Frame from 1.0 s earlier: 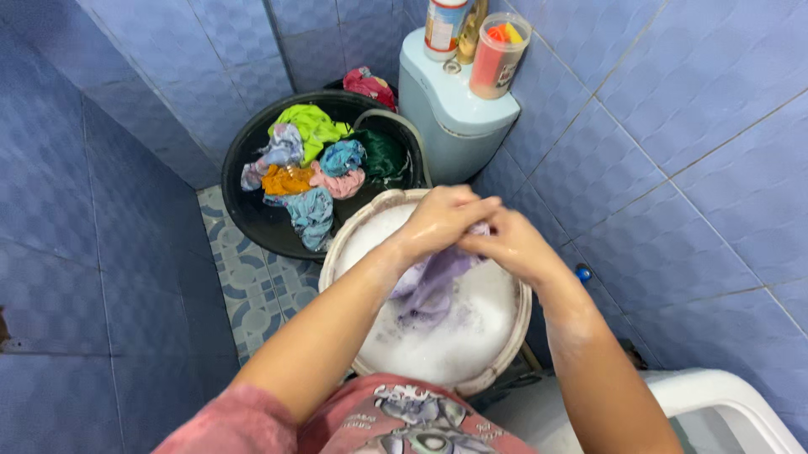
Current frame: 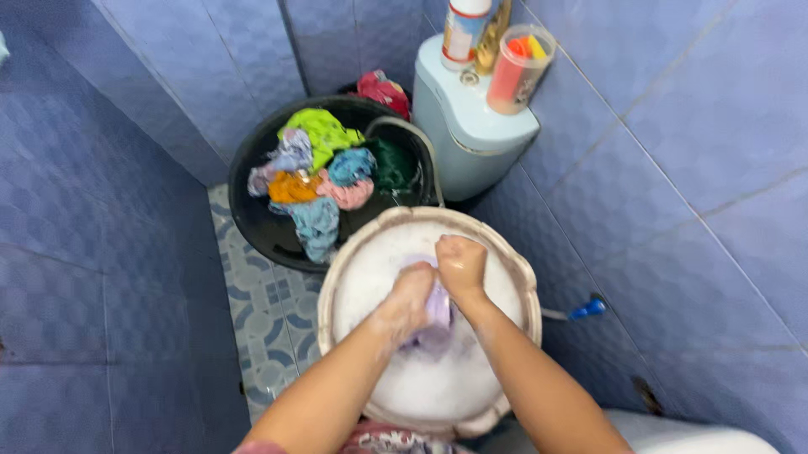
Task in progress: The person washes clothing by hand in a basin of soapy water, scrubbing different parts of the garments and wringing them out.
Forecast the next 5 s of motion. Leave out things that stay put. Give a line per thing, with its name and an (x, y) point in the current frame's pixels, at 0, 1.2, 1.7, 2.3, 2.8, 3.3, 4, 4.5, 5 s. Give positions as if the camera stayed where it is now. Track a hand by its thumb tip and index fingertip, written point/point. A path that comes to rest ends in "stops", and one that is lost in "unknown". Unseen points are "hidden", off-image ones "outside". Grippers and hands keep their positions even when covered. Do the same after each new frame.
lavender garment: (433, 309) (424, 304) (435, 297) (431, 290) (420, 334) (423, 303) (384, 329) (400, 304) (417, 333)
white scrub brush: hidden hidden hidden hidden hidden hidden (423, 264) (435, 266) (434, 246)
left hand: (435, 253)/(450, 264) (425, 241)/(441, 255) (431, 235)/(439, 241) (411, 235)/(430, 239) (432, 246)/(436, 250) (411, 297)/(406, 287) (336, 302)/(343, 297) (357, 268)/(369, 256) (423, 242)/(442, 237)
right hand: (438, 233)/(439, 246) (446, 226)/(445, 236) (475, 254)/(460, 259) (455, 266)/(445, 265) (425, 243)/(431, 256) (453, 260)/(447, 270) (401, 281)/(403, 270) (431, 273)/(431, 277) (419, 244)/(422, 221)

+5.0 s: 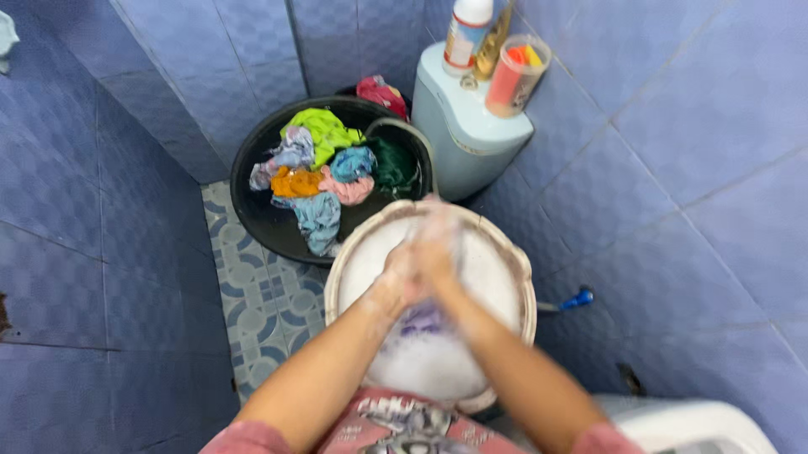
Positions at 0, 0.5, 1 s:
white scrub brush: (441, 233) (474, 240) (476, 234)
left hand: (430, 230)/(448, 226) (448, 231)/(465, 239) (457, 224)/(483, 238)
right hand: (427, 230)/(430, 209) (457, 222)/(463, 208) (468, 217)/(474, 199)

